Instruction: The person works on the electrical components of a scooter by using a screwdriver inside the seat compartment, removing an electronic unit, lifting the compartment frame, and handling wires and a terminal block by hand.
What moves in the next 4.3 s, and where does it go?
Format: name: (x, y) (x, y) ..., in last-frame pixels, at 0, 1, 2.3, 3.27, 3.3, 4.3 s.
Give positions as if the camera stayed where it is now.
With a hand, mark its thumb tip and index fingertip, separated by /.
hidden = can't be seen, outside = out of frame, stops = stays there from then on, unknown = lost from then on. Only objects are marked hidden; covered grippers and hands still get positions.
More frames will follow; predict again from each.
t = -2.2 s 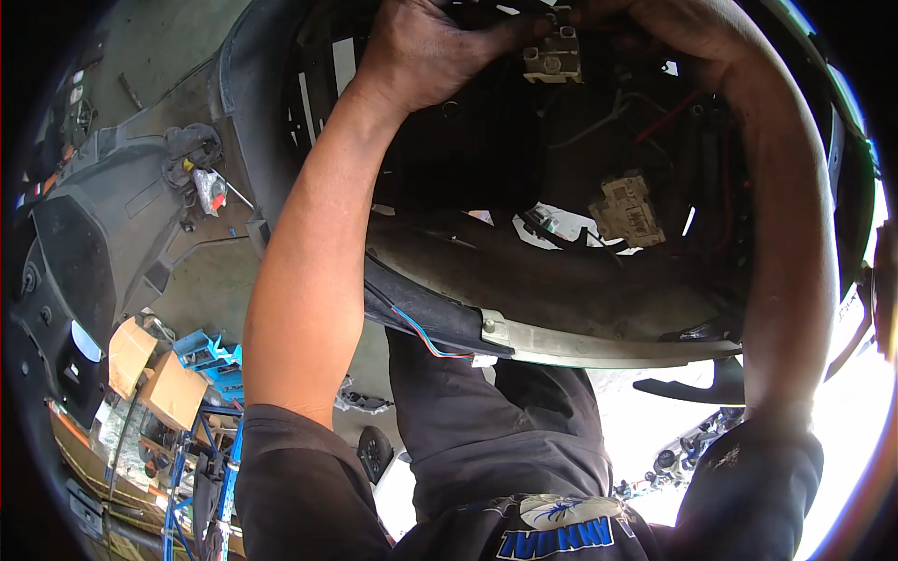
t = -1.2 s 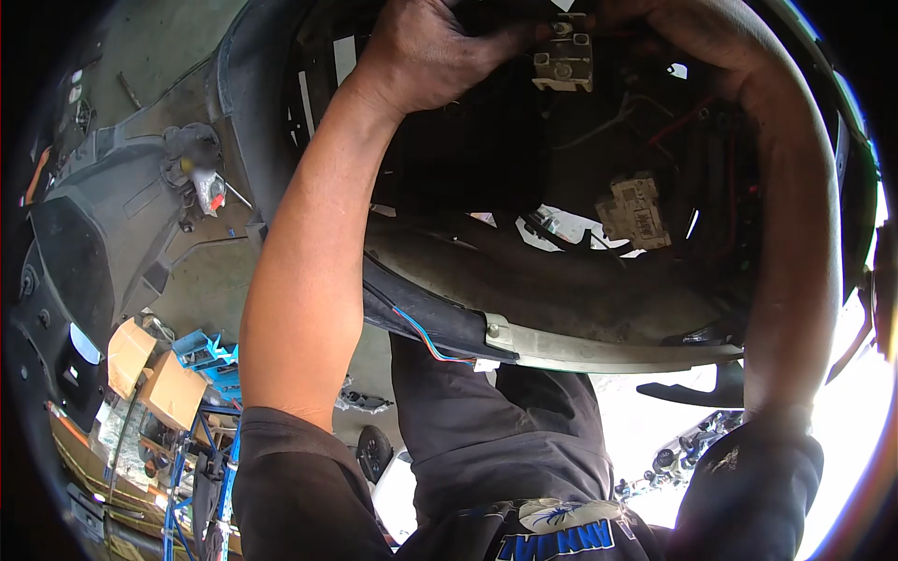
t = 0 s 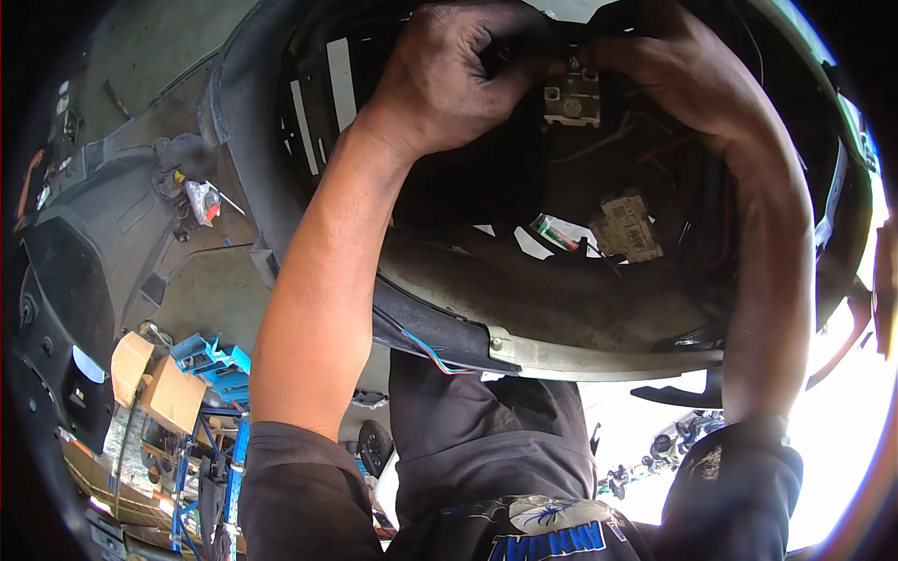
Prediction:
beige terminal block with metal screws: (571, 91) (581, 91) (570, 70) (581, 92) (582, 92) (578, 98)
left hand: (532, 64)/(566, 44) (540, 71)/(550, 51) (547, 55)/(555, 24) (513, 18)/outside (516, 16)/outside (565, 73)/(578, 51)
right hand: (594, 59)/(578, 23) (588, 69)/(584, 54) (603, 42)/(595, 32) (610, 70)/(608, 51) (611, 69)/(608, 51) (615, 66)/(600, 40)

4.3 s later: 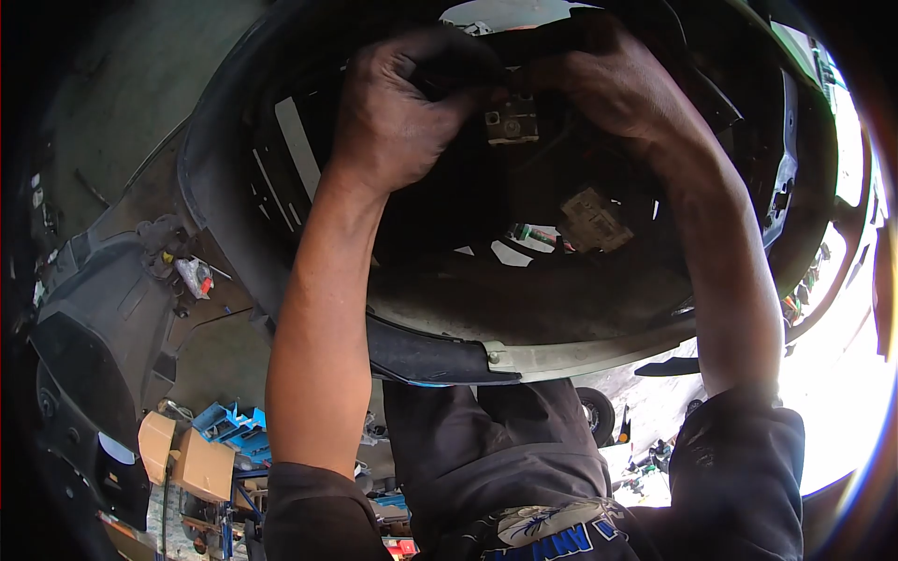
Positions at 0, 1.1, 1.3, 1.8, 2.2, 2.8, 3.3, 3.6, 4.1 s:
left hand: (493, 91)/(499, 68) (481, 86)/(499, 54) (484, 101)/(498, 52) (470, 109)/(497, 49) (471, 106)/(486, 56) (469, 108)/(473, 70) (448, 110)/(445, 67) (464, 111)/(455, 62) (472, 92)/(467, 62)
right hand: (537, 71)/(520, 48) (554, 79)/(516, 43) (538, 80)/(512, 54) (534, 86)/(503, 50) (527, 85)/(509, 60) (519, 90)/(514, 90) (489, 115)/(495, 117) (480, 108)/(480, 105) (553, 111)/(540, 110)

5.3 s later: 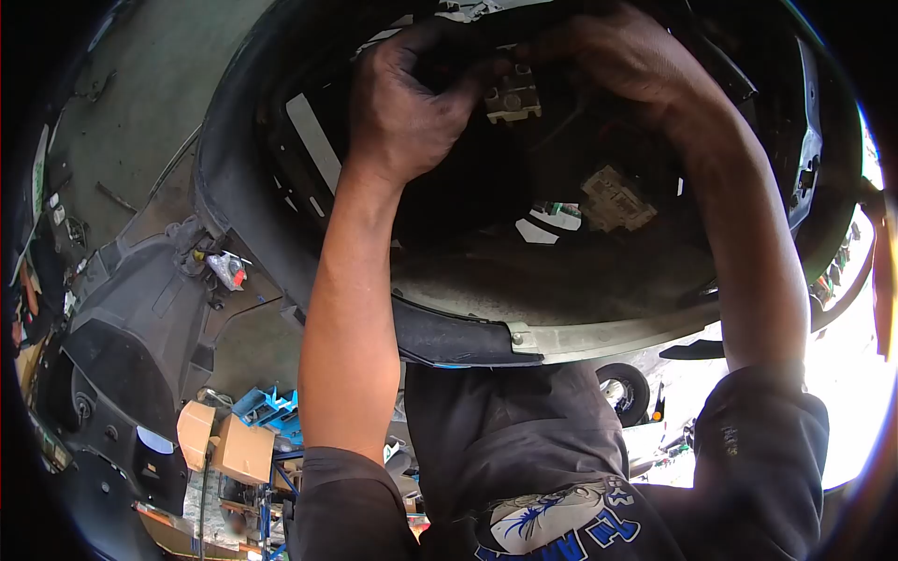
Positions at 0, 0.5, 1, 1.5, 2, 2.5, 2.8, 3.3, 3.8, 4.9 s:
left hand: (498, 66)/(490, 51) (488, 66)/(495, 47) (486, 55)/(496, 33) (480, 61)/(480, 49) (480, 83)/(490, 56) (485, 65)/(489, 36) (458, 78)/(463, 23) (479, 80)/(479, 36) (478, 89)/(474, 41) (386, 403)/(372, 397)
right hand: (562, 66)/(520, 47) (563, 64)/(528, 46) (544, 50)/(527, 40) (548, 51)/(537, 41) (549, 51)/(531, 37) (531, 56)/(518, 45) (530, 55)/(505, 40) (518, 74)/(532, 30) (479, 209)/(478, 195) (434, 99)/(429, 86)

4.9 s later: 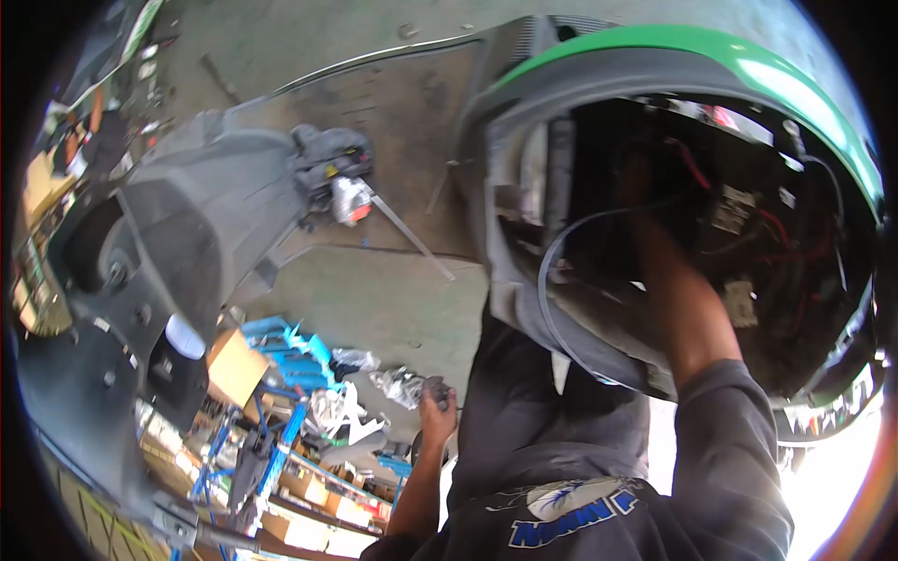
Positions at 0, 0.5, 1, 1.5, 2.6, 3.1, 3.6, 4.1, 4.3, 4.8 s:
red cable with black sleeve: hidden hidden hidden hidden (851, 323) (860, 314) (860, 314) (860, 314) (854, 303) (867, 316)
left hand: (450, 390)/(438, 379) (427, 356)/(413, 346) (633, 331)/(626, 277) (789, 246)/(781, 205) (852, 299)/(842, 284) (831, 257)/(827, 247) (823, 208)/(797, 179) (812, 214)/(816, 188) (804, 211)/(812, 189) (830, 233)/(834, 213)
right hand: (624, 151)/(623, 137) (626, 166)/(625, 160) (743, 340)/(735, 336) unknown

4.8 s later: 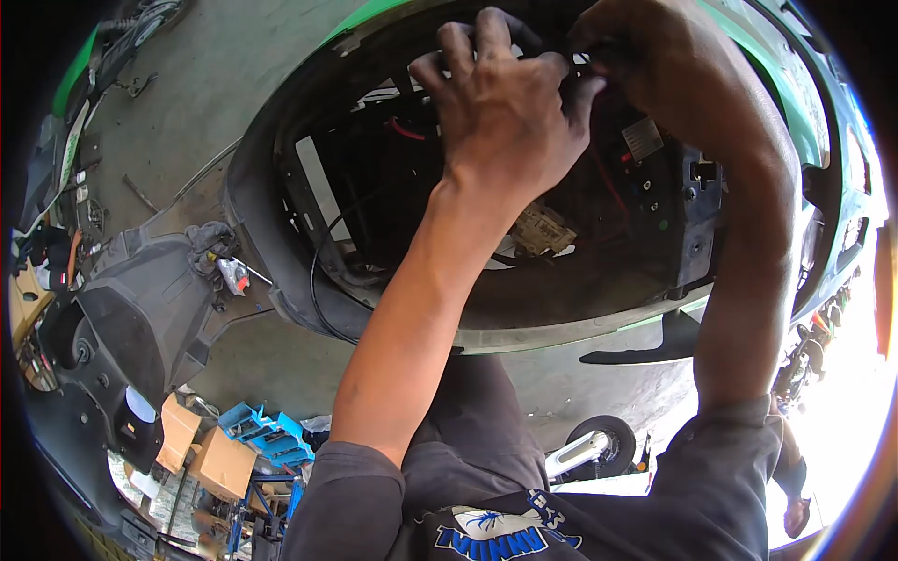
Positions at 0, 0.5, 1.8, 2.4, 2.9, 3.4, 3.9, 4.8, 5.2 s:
beige terminal block with metal screws: hidden hidden (465, 133) (427, 138) (431, 142) (428, 132) (432, 133) (436, 143) (438, 145)
red cable with black sleeve: (598, 73) (526, 87) (473, 83) (441, 106) (442, 107) hidden hidden hidden hidden
left hand: (545, 66)/(529, 43) (499, 191)/(505, 180) (464, 144)/(431, 108) (430, 139)/(439, 114) (453, 146)/(451, 109) (445, 144)/(448, 117) (446, 143)/(445, 115) (451, 143)/(445, 111) (451, 136)/(440, 103)
right hand: (614, 72)/(604, 58) (641, 55)/(629, 49) (500, 123)/(505, 106) (478, 134)/(483, 128) (443, 136)/(433, 112) (459, 125)/(462, 122) (459, 124)/(463, 114) (457, 132)/(454, 120) (458, 132)/(455, 110)

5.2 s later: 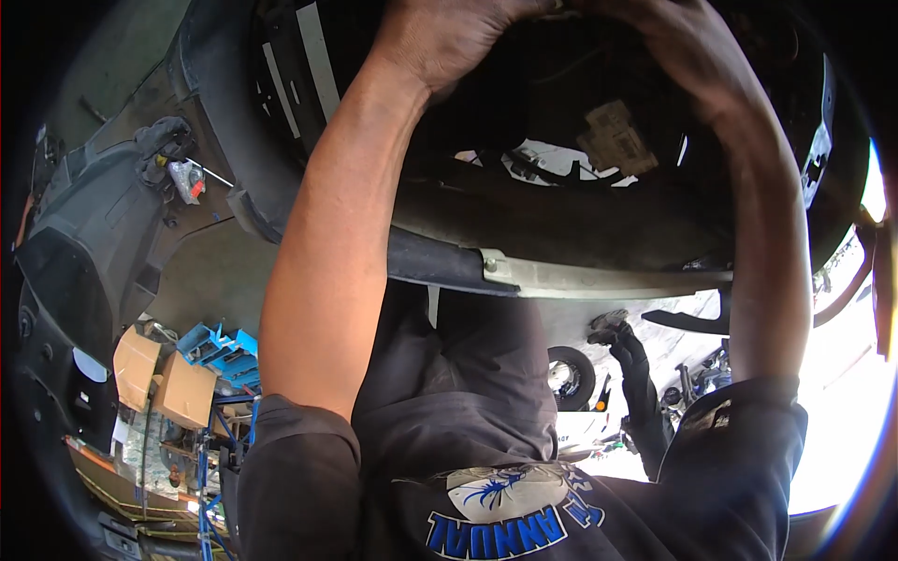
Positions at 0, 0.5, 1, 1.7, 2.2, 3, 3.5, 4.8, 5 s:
beige terminal block with metal screws: (553, 7) outside outside outside outside outside outside outside outside
left hand: (583, 1)/outside (405, 72)/(395, 12) (483, 32)/outside outside (485, 7)/outside outside outside outside outside
right hand: (593, 2)/outside outside outside (576, 12)/outside outside outside (646, 20)/(632, 46) (560, 5)/outside (551, 2)/outside

